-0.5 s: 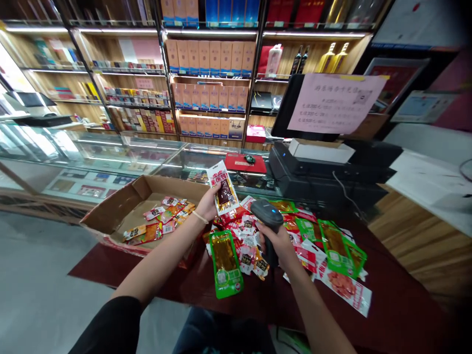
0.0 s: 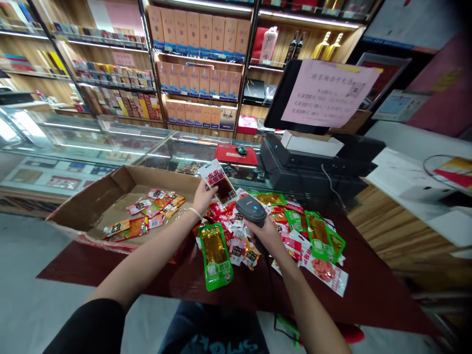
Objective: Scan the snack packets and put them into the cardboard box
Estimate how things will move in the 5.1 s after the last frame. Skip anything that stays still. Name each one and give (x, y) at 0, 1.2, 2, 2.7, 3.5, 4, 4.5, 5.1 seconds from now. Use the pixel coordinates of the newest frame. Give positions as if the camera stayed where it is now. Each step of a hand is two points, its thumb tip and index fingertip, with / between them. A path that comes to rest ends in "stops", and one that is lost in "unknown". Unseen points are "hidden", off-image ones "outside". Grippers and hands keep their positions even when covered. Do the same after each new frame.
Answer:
black handheld barcode scanner: hidden (256, 205) (170, 198) (171, 199) (236, 218) (259, 216) (253, 215) (197, 200)
large white and red snack packet: (218, 183) hidden (239, 203) stops
small yellow snack packet: (117, 228) (117, 228) (125, 220) (133, 213) (199, 202) (215, 214) (215, 223) (215, 223)
left hand: (220, 187)/(215, 180) (217, 189)/(217, 184) (128, 224)/(133, 214) (138, 213)/(136, 210) (202, 196)/(202, 195) (220, 207)/(220, 210) (213, 196)/(217, 193) (147, 193)/(150, 190)

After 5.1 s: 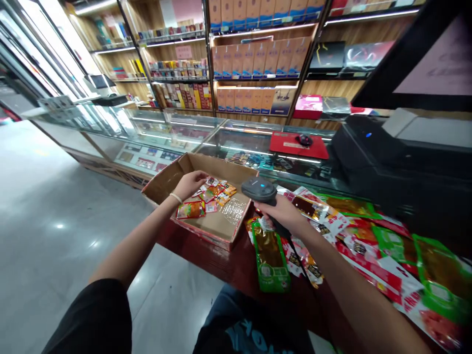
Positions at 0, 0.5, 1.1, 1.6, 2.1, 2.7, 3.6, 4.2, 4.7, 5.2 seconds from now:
black handheld barcode scanner: (261, 196) (243, 189) (248, 191) (282, 209) (312, 223) (353, 243) (449, 283) (338, 221) (248, 194) (235, 193)
small pink and white snack packet: hidden hidden (203, 188) (234, 182) (282, 188) (285, 193) hidden hidden (352, 242) (352, 242)
red-edged orange snack packet: (191, 209) (191, 209) (191, 209) (191, 209) (191, 209) (191, 209) (191, 209) (191, 209) (191, 209) (199, 200)
left hand: (207, 180)/(208, 178) (197, 196)/(201, 188) (205, 192)/(204, 188) (234, 179)/(229, 177) (281, 186)/(275, 184) (290, 193)/(278, 192) (344, 214)/(343, 206) (244, 178)/(241, 173) (197, 199)/(195, 194) unknown
right hand: (252, 204)/(265, 212) (236, 198)/(243, 201) (241, 199)/(251, 204) (273, 217)/(280, 211) unknown

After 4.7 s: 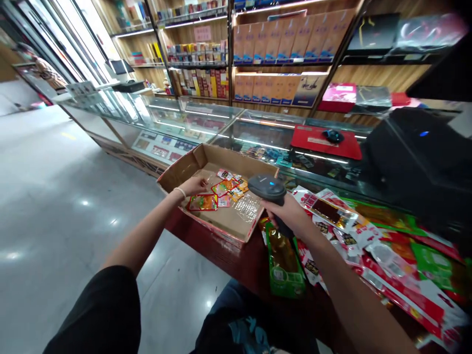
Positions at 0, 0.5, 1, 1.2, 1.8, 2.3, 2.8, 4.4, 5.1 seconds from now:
black handheld barcode scanner: (268, 194) (253, 191) (284, 198) (325, 212) (438, 311) (406, 337) (417, 323) (273, 191) (337, 191)
red-edged orange snack packet: (203, 203) (213, 194) (228, 181) (255, 187) (322, 250) (315, 255) hidden hidden (298, 242)
small red and orange snack packet: (222, 188) (222, 188) (222, 188) (222, 188) (222, 188) (222, 188) (222, 188) (229, 185) (262, 163)
right hand: (259, 202)/(270, 212) (243, 198)/(254, 203) (272, 204)/(279, 213) (308, 217)/(312, 226) (406, 305)/(398, 313) (383, 337)/(381, 349) (394, 320)/(385, 322) (262, 198)/(269, 197) (323, 198)/(328, 201)

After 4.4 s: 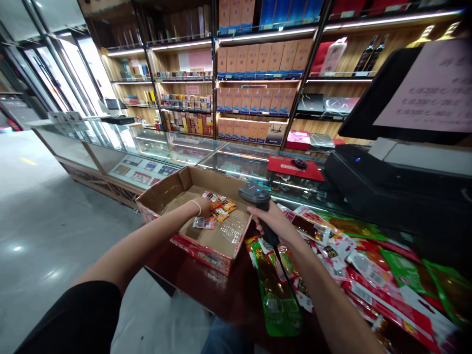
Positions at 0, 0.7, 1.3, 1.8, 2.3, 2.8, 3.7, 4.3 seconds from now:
black handheld barcode scanner: (257, 202) (308, 195) (333, 194) (430, 211) (419, 204) (315, 192) (271, 201) (262, 207)
small red and orange snack packet: (214, 206) (244, 178) (253, 182) (320, 210) (315, 226) stops
small pink and white snack packet: (204, 223) (204, 223) (204, 223) (204, 223) (204, 223) (204, 223) (223, 202) (229, 193)
left hand: (211, 219)/(210, 214) (246, 183)/(242, 180) (254, 187)/(250, 185) (308, 210)/(306, 209) (294, 204)/(293, 201) (221, 205)/(220, 197) (224, 201)/(223, 202) (226, 189)/(223, 192)
right hand: (247, 208)/(254, 209) (299, 202)/(304, 206) (324, 198)/(328, 204) (410, 209)/(410, 216) (402, 203)/(395, 208) (303, 197)/(302, 200) (261, 208)/(267, 213) (257, 217)/(256, 211)

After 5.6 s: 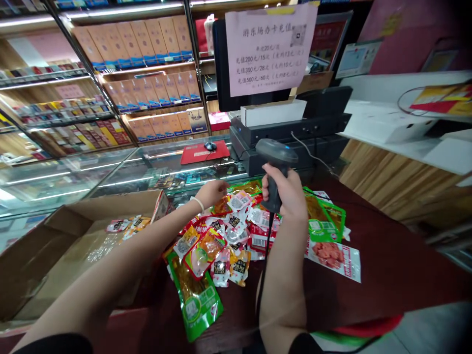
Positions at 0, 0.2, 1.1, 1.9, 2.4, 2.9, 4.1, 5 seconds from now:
black handheld barcode scanner: (276, 164) (264, 163) (162, 196) (170, 189) (157, 199) (165, 200) (292, 161) (144, 211)
small yellow snack packet: hidden hidden (137, 235) (124, 210) (104, 202) (110, 198) (260, 209) (260, 209)
left hand: (223, 192)/(229, 189) (214, 188)/(217, 185) (138, 231)/(140, 221) (119, 203)/(126, 198) (99, 195)/(101, 196) (106, 191)/(108, 189) (223, 184)/(223, 181) (137, 225)/(136, 221)
right hand: (264, 164)/(267, 169) (252, 165)/(256, 170) (149, 208)/(163, 206) (156, 200)/(170, 200) (148, 215)/(161, 202) (156, 214)/(170, 208) (278, 165)/(276, 168) (131, 226)/(149, 224)

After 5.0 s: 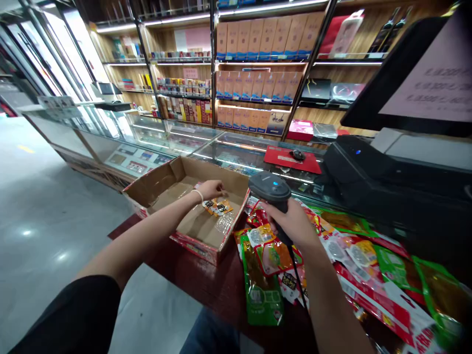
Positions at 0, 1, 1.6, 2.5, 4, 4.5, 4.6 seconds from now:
black handheld barcode scanner: (271, 195) (305, 189) (393, 205) (355, 208) (390, 210) (292, 211) (291, 212)
small yellow snack packet: (222, 207) (239, 182) (302, 181) (294, 182) hidden (357, 248) (357, 248)
left hand: (224, 196)/(223, 192) (236, 183)/(236, 174) (299, 184)/(293, 182) (294, 188)/(289, 182) (277, 193)/(281, 189) (213, 199)/(215, 196) (210, 208)/(217, 200)
right hand: (260, 203)/(267, 207) (291, 196)/(292, 199) (375, 210)/(364, 210) (346, 221)/(348, 220) (370, 216)/(359, 214) (278, 217)/(286, 230) (277, 217)/(284, 228)

